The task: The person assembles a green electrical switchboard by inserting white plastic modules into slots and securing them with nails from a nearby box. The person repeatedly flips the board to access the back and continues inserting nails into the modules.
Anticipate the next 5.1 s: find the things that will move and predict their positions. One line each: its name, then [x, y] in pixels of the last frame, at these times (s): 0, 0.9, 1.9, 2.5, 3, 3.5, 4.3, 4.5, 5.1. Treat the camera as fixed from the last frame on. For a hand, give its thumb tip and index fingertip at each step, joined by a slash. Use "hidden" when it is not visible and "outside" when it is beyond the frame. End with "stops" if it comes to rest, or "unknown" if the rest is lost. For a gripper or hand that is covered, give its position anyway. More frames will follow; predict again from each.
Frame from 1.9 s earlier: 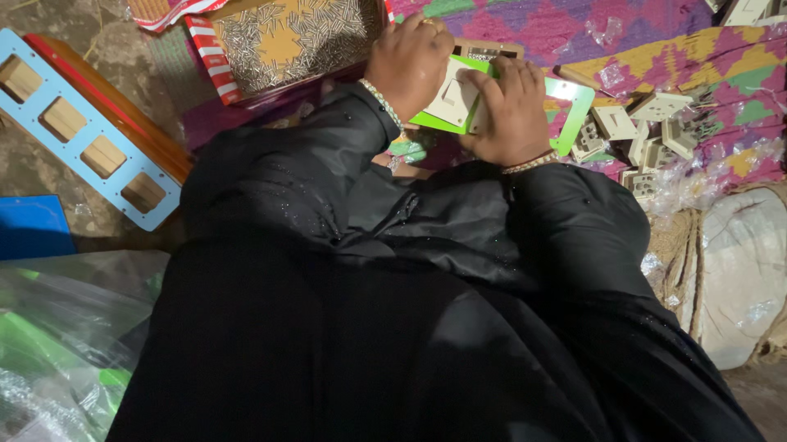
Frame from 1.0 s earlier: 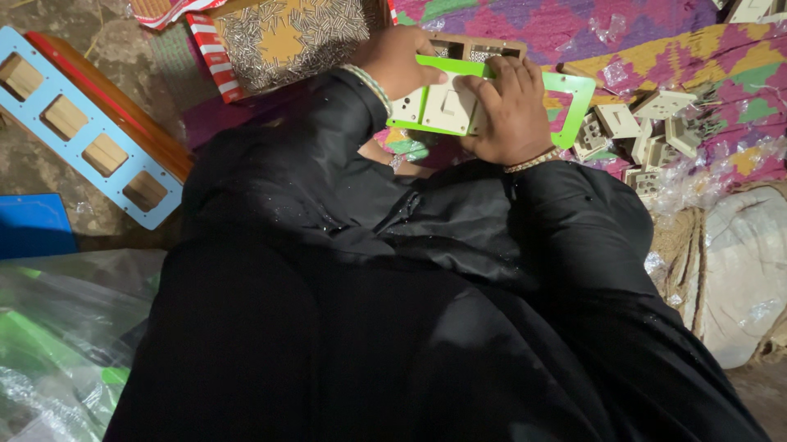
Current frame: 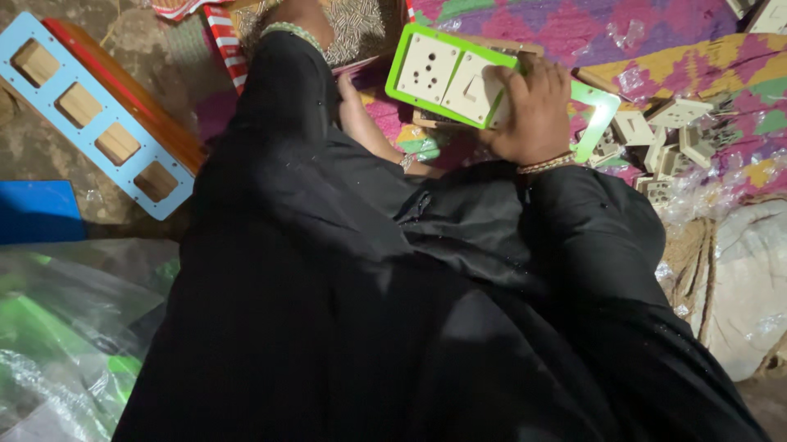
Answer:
green switchboard plate with white modules: [502, 93] [511, 89] [523, 84] [530, 73] [527, 76] [520, 77] [513, 102] [507, 104] [497, 104]
left hand: [350, 6]/outside outside [471, 81]/[464, 75] [474, 81]/[493, 61] [318, 22]/[312, 27] [330, 44]/[327, 43] [461, 39]/[465, 34] [489, 69]/[485, 61] [485, 79]/[482, 74]
right hand: [483, 129]/[498, 69] [484, 124]/[507, 62] [500, 114]/[528, 59] [505, 110]/[540, 53] [504, 112]/[536, 54] [498, 115]/[528, 58] [490, 136]/[509, 95] [489, 136]/[505, 92] [485, 135]/[492, 92]

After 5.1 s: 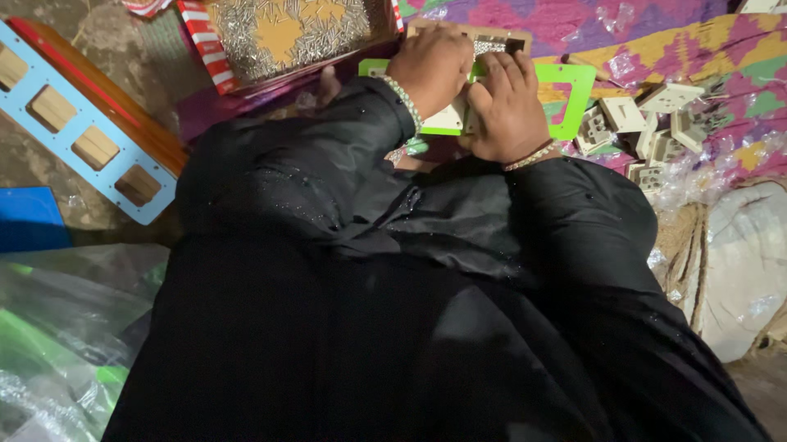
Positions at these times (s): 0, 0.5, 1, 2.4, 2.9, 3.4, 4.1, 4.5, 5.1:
green switchboard plate with white modules: [476, 98] [478, 100] [489, 91] [494, 76] [514, 65] [511, 59] [465, 70] [464, 73] [506, 71]
left hand: [462, 73]/[459, 69] [418, 31]/[419, 33] [322, 29]/[317, 27] [473, 92]/[473, 85] [486, 97]/[499, 76] [474, 61]/[462, 64] [454, 43]/[434, 53] [455, 48]/[433, 57] unknown
right hand: [466, 129]/[470, 85] [465, 129]/[474, 90] [468, 123]/[487, 75] [472, 112]/[500, 50] [489, 86]/[529, 35] [468, 70]/[530, 27] [429, 92]/[475, 19] [438, 85]/[471, 19] [501, 62]/[532, 2]

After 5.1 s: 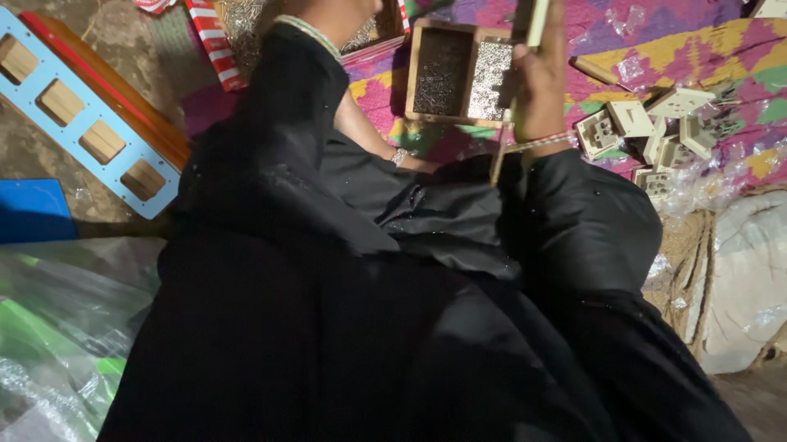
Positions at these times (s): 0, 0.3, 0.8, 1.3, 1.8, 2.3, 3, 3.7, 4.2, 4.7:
green switchboard plate with white modules: [523, 68] [540, 86] [555, 88] [550, 90] [541, 91] [533, 87] [523, 89] [513, 91] stops
right hand: [517, 58]/outside [552, 73]/[583, 14] [579, 75]/[595, 31] [572, 74]/[586, 26] [564, 75]/[575, 25] [552, 75]/[563, 27] [544, 75]/[547, 28] [534, 77]/[524, 27] stops

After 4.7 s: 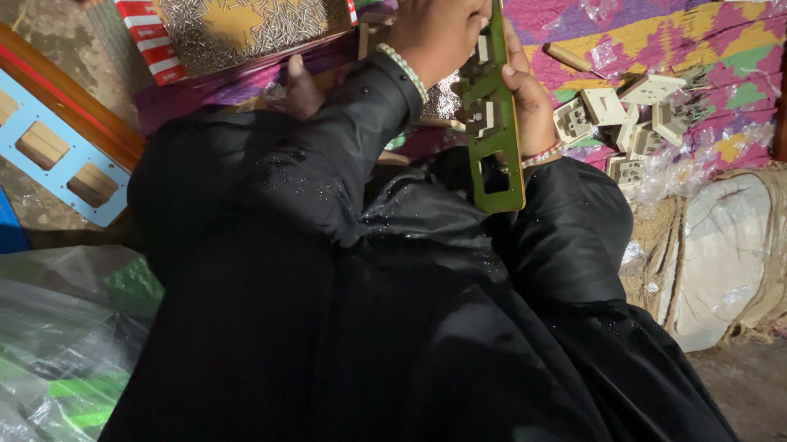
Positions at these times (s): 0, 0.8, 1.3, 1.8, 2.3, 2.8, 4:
green switchboard plate with white modules: [488, 83] [492, 83] [493, 82] [494, 83] [494, 83] [502, 78] [507, 74]
left hand: [485, 15]/[477, 16] [488, 21]/[481, 21] [478, 18]/[483, 11] [482, 18]/[493, 21] [479, 22]/[491, 21] [468, 26]/[478, 18] [435, 113]/[430, 97]
right hand: [508, 70]/[499, 14] [511, 71]/[500, 14] [510, 71]/[501, 15] [510, 72]/[503, 18] [510, 72]/[503, 20] [522, 67]/[521, 14] [538, 58]/[528, 6]

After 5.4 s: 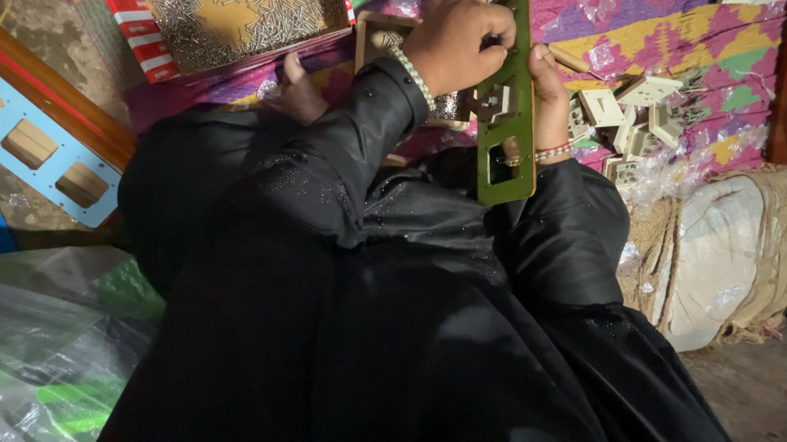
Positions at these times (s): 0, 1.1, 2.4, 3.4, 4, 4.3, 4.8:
left hand: [500, 47]/[500, 41] [508, 45]/[504, 42] [514, 50]/[509, 43] stops
right hand: [541, 49]/[526, 53] [540, 51]/[527, 56] [549, 46]/[522, 37] stops

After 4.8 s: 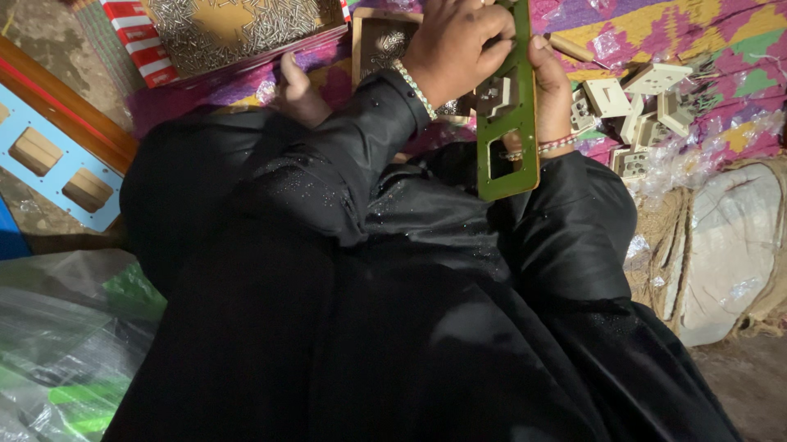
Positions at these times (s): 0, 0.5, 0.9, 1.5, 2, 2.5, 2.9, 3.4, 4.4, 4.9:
left hand: [508, 42]/[501, 35] [502, 43]/[501, 37] [504, 45]/[499, 36] [499, 41]/[500, 33] [474, 25]/[471, 22] [441, 112]/[442, 105] [446, 75]/[447, 72] [510, 33]/[504, 32] stops

